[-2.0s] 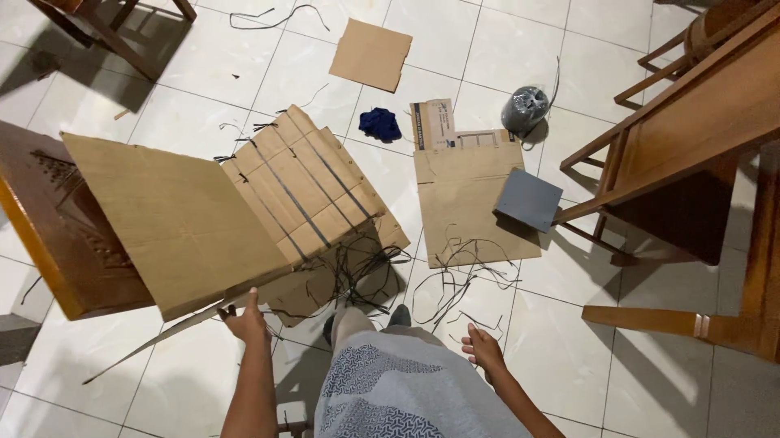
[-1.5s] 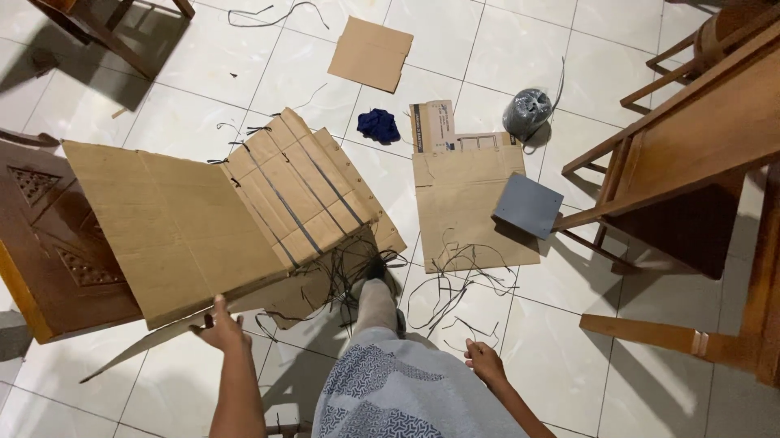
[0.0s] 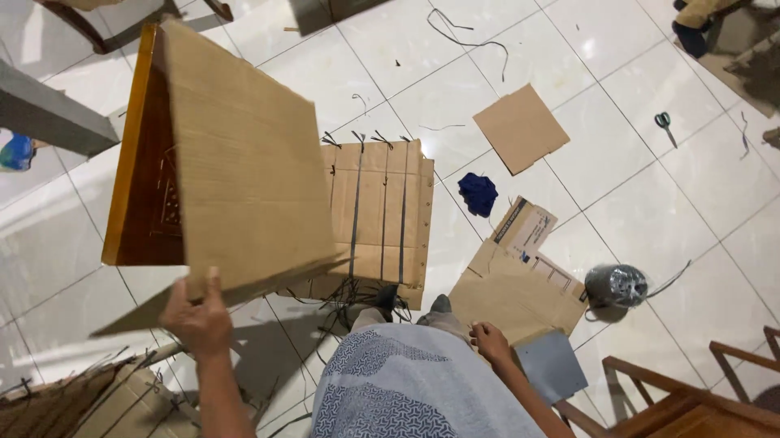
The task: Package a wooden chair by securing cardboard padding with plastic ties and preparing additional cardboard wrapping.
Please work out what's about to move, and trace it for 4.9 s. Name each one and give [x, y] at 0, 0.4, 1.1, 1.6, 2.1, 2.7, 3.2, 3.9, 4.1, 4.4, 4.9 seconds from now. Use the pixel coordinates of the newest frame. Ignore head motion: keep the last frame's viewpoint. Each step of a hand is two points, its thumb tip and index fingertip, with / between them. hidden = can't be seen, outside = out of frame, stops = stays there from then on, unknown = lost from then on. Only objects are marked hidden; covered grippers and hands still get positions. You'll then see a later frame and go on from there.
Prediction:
large creased cardboard sheet: [250, 170] [254, 195] [246, 192] stops
left hand: [209, 271]/[207, 280] [186, 270]/[190, 280] [200, 262]/[178, 254] [232, 272]/[190, 269] [363, 316]/[364, 304] [424, 313]/[420, 307] [433, 329]/[428, 329] [444, 250]/[437, 253] [444, 273]/[440, 278] [461, 257]/[447, 260] [454, 197]/[445, 196]
right hand: [475, 323]/[470, 331] [487, 317]/[485, 324] [438, 304]/[440, 308] [458, 320]/[457, 331] [469, 329]/[466, 337] [555, 339]/[550, 350] [555, 297]/[549, 305] [567, 266]/[565, 274] [575, 244]/[571, 251] [555, 234]/[557, 239] [513, 190]/[514, 195]

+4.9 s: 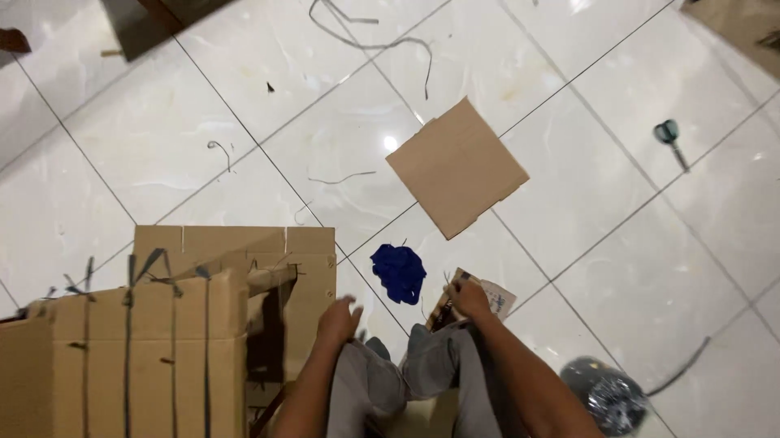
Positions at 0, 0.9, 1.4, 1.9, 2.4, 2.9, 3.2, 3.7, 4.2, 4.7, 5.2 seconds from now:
small folded plain cardboard piece: [457, 168] [455, 177] [441, 200] [382, 360] outside outside outside outside outside outside outside
left hand: [360, 308]/[353, 301] [368, 275]/[366, 268] [376, 288]/[372, 279] [399, 429]/[388, 387] outside outside outside outside outside outside outside
right hand: [449, 285]/[453, 285] [441, 237]/[456, 249] [438, 251]/[447, 255] [444, 380]/[445, 357] outside outside outside outside outside outside outside

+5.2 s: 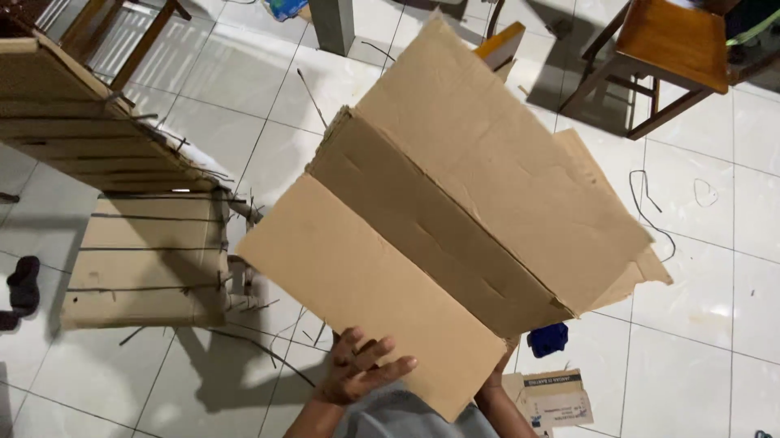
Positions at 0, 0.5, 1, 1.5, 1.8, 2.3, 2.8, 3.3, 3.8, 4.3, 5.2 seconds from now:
small folded plain cardboard piece: [439, 225] [428, 174] [430, 145] [414, 132] [390, 121] [401, 104] [392, 99] [380, 103] [386, 132] [398, 134] [420, 147]
large cardboard sheet with blue print: [311, 97] [311, 97] [311, 97] [311, 97] hidden hidden hidden hidden [424, 72] [439, 88] [463, 96]
left hand: [403, 351]/[417, 360] [364, 257]/[398, 274] [339, 188]/[349, 191] [329, 154]/[329, 123] [310, 135]/[305, 111] [321, 90]/[316, 68] [341, 129]/[355, 123] [292, 173]/[298, 181] [330, 170]/[363, 156] [361, 167]/[390, 158] [372, 211]/[395, 158]
right hand: [437, 336]/[449, 314] [460, 290]/[474, 274] [433, 245]/[457, 231] [393, 197]/[426, 183] [393, 182]/[431, 162] [389, 181]/[423, 152] [378, 150]/[415, 121] [377, 146]/[411, 136] [383, 148]/[401, 150] [380, 152]/[393, 145] [348, 194]/[399, 164]

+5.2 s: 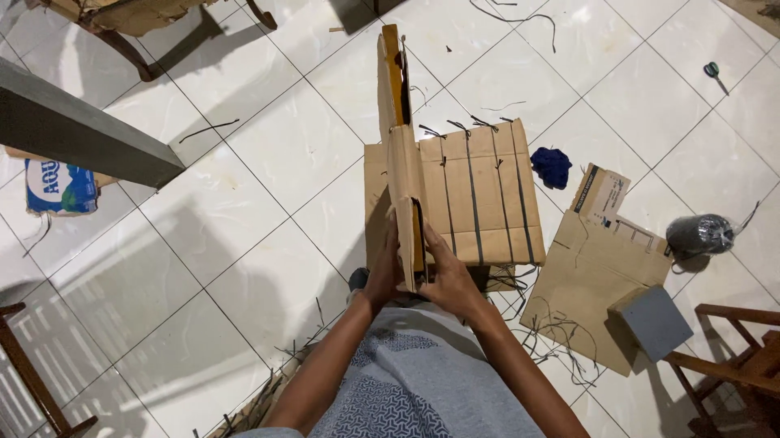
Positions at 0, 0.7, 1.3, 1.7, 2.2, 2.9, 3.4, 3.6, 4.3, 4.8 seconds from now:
large creased cardboard sheet: [407, 91] [407, 91] [407, 91] [407, 91] [407, 91] [403, 171] [399, 182] [397, 176] [400, 168] [398, 164]
small folded plain cardboard piece: [406, 183] [402, 179] [401, 185] [399, 189] [398, 184] [364, 175] [352, 173] [356, 164] [357, 183] [361, 193]
large cardboard sheet with blue print: [386, 109] [378, 93] [384, 97] [380, 102] [374, 94] [330, 73] [319, 75] [324, 66] [327, 77] [328, 88]
left hand: [428, 263]/[393, 211] [438, 266]/[393, 207] [441, 271]/[402, 224] [439, 274]/[406, 239] [419, 269]/[410, 257] [398, 262]/[389, 254] [389, 261]/[388, 269] [400, 260]/[380, 245] [396, 281]/[400, 262] [372, 299]/[370, 279]
right hand: [419, 281]/[423, 215] [417, 280]/[422, 221] [401, 184]/[422, 150] [397, 185]/[409, 148] [423, 184]/[410, 171] [482, 330]/[480, 334] [457, 350]/[455, 350] [445, 332]/[443, 331] [398, 274]/[410, 264] [397, 288]/[400, 248]

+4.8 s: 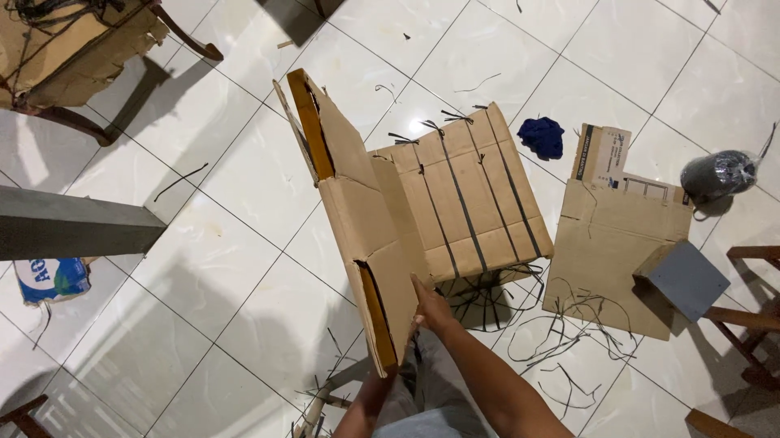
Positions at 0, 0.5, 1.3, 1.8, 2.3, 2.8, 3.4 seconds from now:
large creased cardboard sheet: [388, 207] [388, 210] [398, 212] [392, 216] [371, 163] [365, 155] [364, 158]
small folded plain cardboard piece: [358, 229] [354, 225] [360, 210] [356, 206] [366, 202] [362, 206] [360, 213]
large cardboard sheet with blue print: [295, 131] [292, 129] [301, 122] [297, 121] [303, 117] [295, 116] [295, 118]
left hand: [396, 345]/[389, 322] [407, 346]/[391, 322] [404, 339]/[375, 303] [414, 329]/[372, 296] [424, 323]/[403, 298] [416, 312]/[405, 301] [412, 327]/[407, 312]
right hand: [420, 318]/[413, 274] [409, 288]/[408, 293] [414, 282]/[408, 291] [407, 287]/[402, 293] [414, 288]/[410, 290] [421, 282]/[412, 284] [428, 283]/[419, 284]

